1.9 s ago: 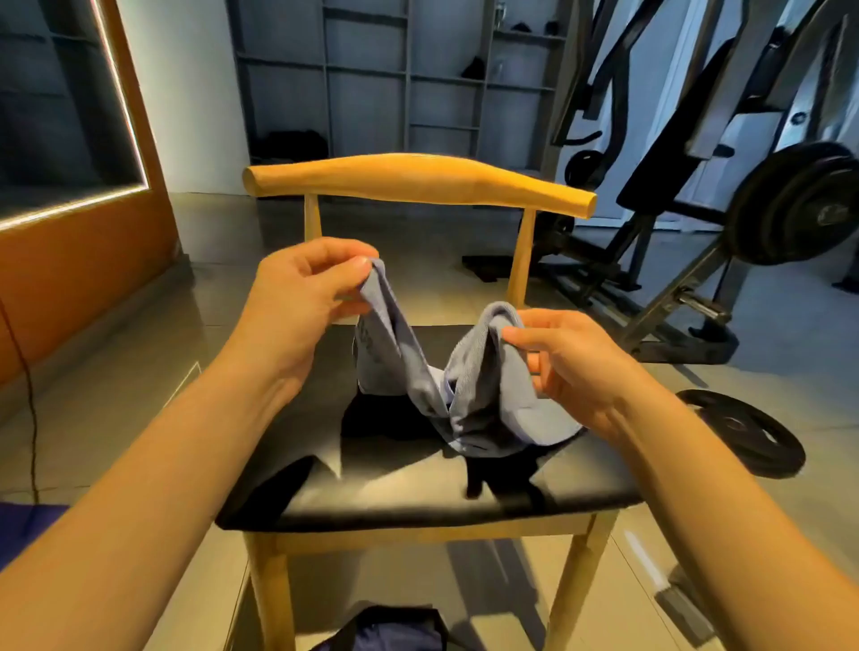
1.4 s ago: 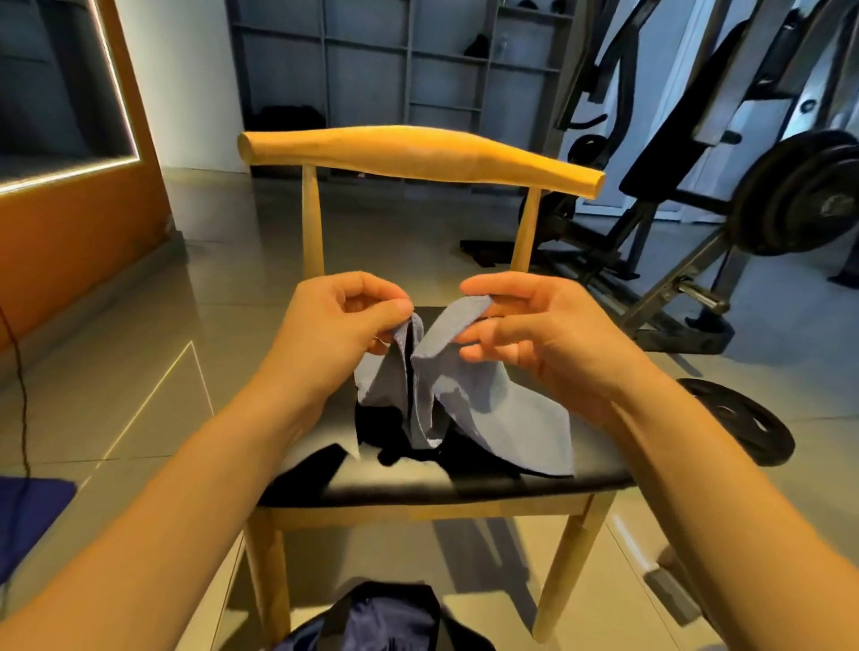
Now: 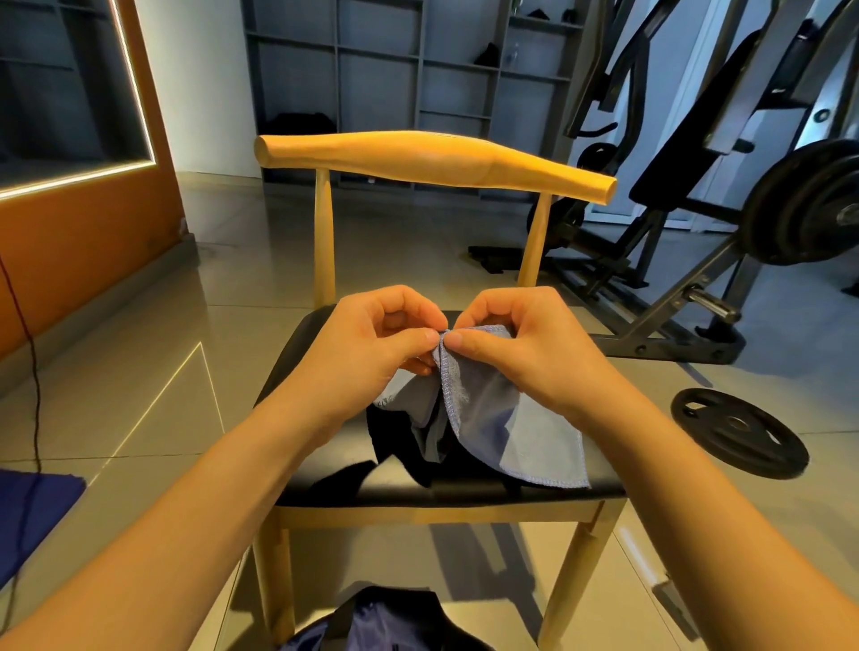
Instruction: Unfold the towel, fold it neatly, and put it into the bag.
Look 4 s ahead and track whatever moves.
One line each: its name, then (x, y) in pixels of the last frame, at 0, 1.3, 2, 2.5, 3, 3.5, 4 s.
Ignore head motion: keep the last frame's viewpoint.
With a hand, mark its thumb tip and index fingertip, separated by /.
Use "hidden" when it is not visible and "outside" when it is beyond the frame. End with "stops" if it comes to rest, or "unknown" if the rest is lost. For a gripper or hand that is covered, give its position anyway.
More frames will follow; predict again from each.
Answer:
blue-grey towel: (476, 409) (509, 369) (516, 386) (507, 390) (487, 361) (502, 400) (500, 403)
left hand: (433, 332)/(444, 329) (454, 382)/(459, 369) (493, 422)/(493, 410) (548, 448)/(523, 449) (431, 334)/(426, 335) (427, 422)/(412, 414) (412, 427)/(406, 427)
right hand: (444, 335)/(451, 342) (591, 289)/(580, 297) (587, 310)/(571, 309) (594, 321)/(585, 320) (597, 302)/(593, 300) (589, 298)/(583, 299) (593, 306)/(585, 300)

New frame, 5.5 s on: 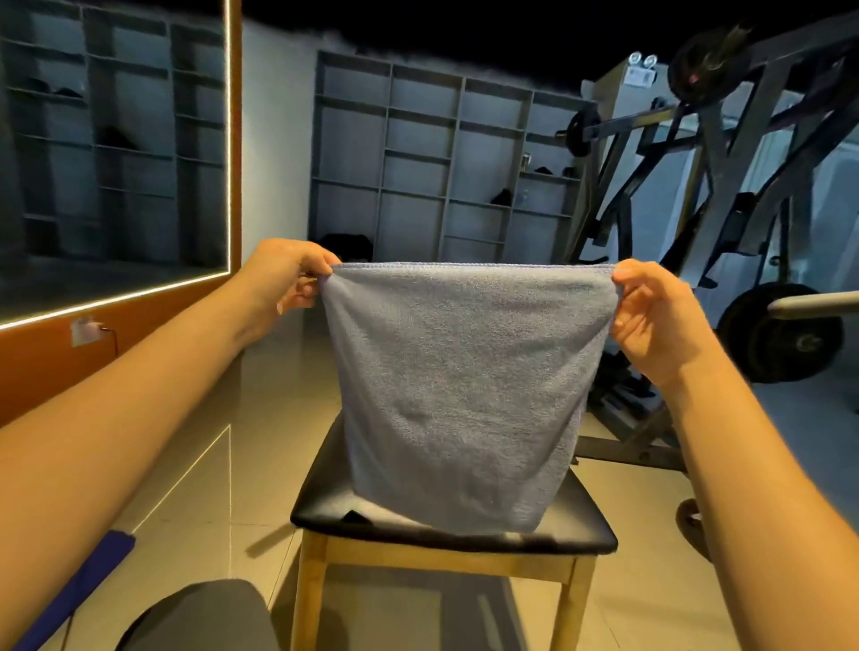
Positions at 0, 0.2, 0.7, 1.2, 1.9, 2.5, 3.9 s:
blue-grey towel: (463, 389) (470, 408) (435, 475) (418, 484) (421, 458) (417, 456) (427, 463)
left hand: (324, 273)/(340, 274) (346, 276)/(358, 274) (365, 375)/(369, 370) (366, 400)/(369, 392) (479, 465)/(468, 473) (463, 465)/(461, 475) (455, 472)/(443, 449)
right hand: (608, 273)/(621, 280) (615, 288)/(639, 299) (521, 390)/(521, 390) (491, 407)/(491, 408) (517, 459)/(513, 461) (482, 481)/(473, 478) (492, 502)/(505, 511)

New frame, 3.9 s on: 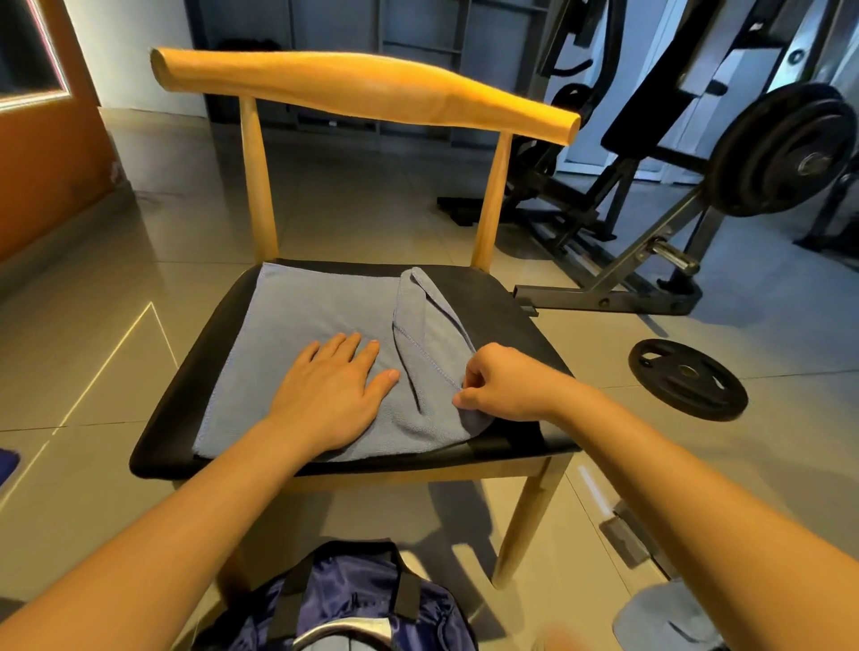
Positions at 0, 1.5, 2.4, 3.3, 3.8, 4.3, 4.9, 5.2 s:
blue-grey towel: (352, 357) (375, 365) (372, 361) (372, 361) (365, 365) (359, 374) (368, 351) (371, 352)
left hand: (393, 367)/(376, 333) (345, 358)/(316, 318) (324, 354)/(303, 325) (325, 360)/(305, 326) (301, 426)/(292, 362) (253, 478)/(253, 467) (230, 377)/(253, 364) (222, 321)/(236, 321)
right hand: (446, 401)/(464, 409) (449, 280)/(458, 293) (472, 350)/(487, 358) (478, 330)/(491, 336) (474, 387)/(492, 342) (471, 462)/(472, 444) (489, 444)/(487, 434) (504, 357)/(513, 376)

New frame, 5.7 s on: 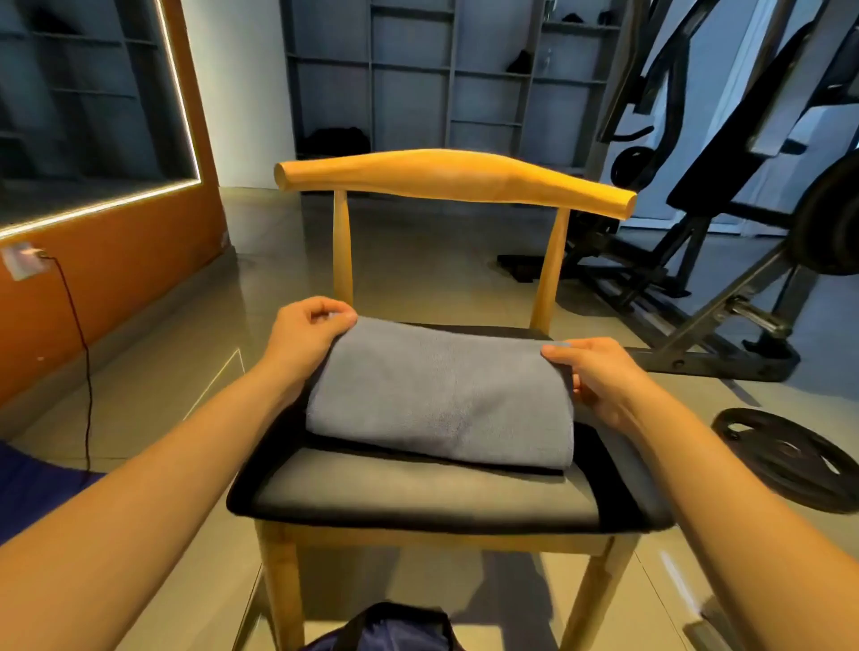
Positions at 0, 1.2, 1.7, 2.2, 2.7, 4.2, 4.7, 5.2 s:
blue-grey towel: (446, 395) (445, 408) (447, 396) (449, 407) (449, 410) (451, 417) stops
left hand: (357, 314)/(358, 318) (374, 381)/(352, 380) (423, 307)/(420, 284) (462, 399)/(444, 366) (458, 486)/(453, 464) (412, 436)/(385, 469) (411, 471)/(409, 457) (396, 431)/(392, 450)
right hand: (539, 352)/(534, 362) (509, 387)/(525, 391) (503, 423)/(499, 427) (525, 432)/(525, 423) (538, 439)/(526, 437) (511, 452)/(526, 471) (510, 463)/(509, 463) (500, 448)/(520, 473)

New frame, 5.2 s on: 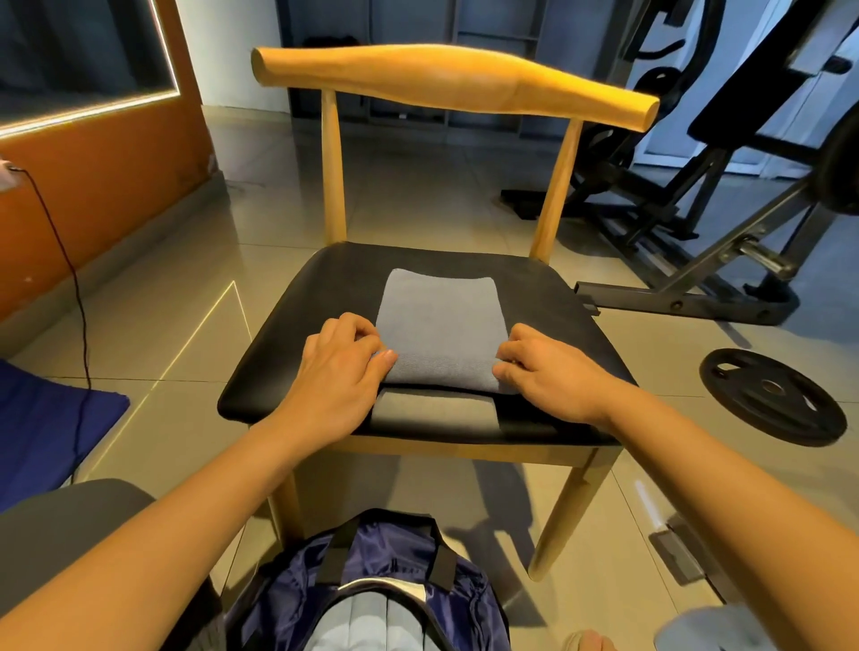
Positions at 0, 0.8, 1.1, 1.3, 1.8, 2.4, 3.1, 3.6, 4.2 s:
blue-grey towel: (440, 336) (442, 330) (445, 332) (443, 329) (441, 320) (441, 316) (445, 308) (440, 302) (444, 298)
left hand: (386, 344)/(383, 365) (401, 356)/(395, 344) (396, 328)/(392, 341) (404, 324)/(385, 335) (412, 342)/(403, 331) (409, 295)/(394, 306) (430, 297)/(427, 302) (426, 284)/(432, 286) (418, 271)/(420, 289)
right hand: (491, 364)/(509, 386) (485, 374)/(493, 368) (492, 352)/(506, 374) (490, 347)/(504, 355) (466, 336)/(472, 320) (470, 313)/(462, 318) (462, 308)/(480, 324) (460, 293)/(457, 294) (467, 273)/(467, 295)

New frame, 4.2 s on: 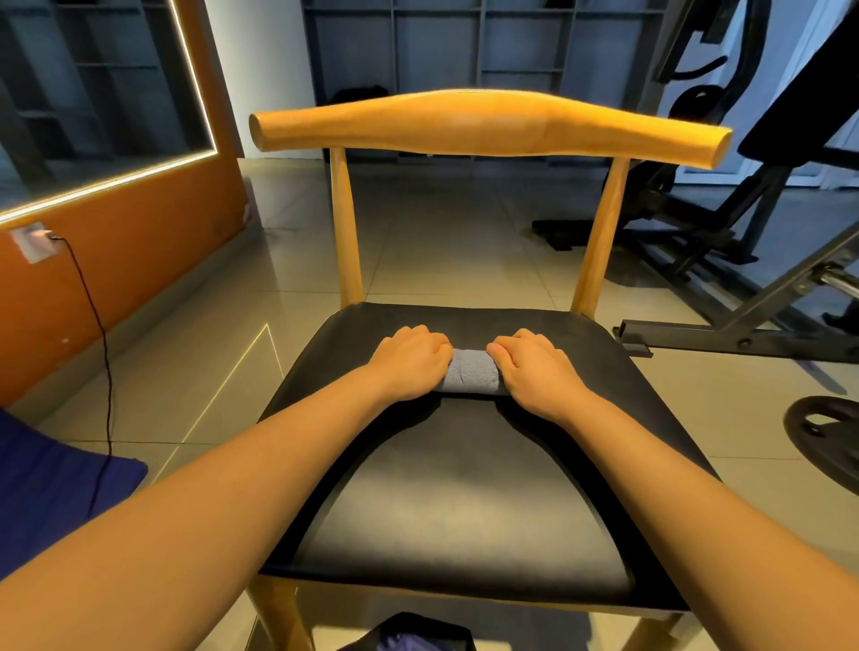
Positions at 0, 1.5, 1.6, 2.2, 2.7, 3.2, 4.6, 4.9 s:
blue-grey towel: (470, 372) outside outside outside outside outside hidden hidden
left hand: (438, 342)/(442, 359) (442, 559)/(423, 569) (421, 592)/(378, 614) outside outside outside outside outside
right hand: (497, 344)/(497, 369) outside/(412, 648) outside outside outside outside outside outside

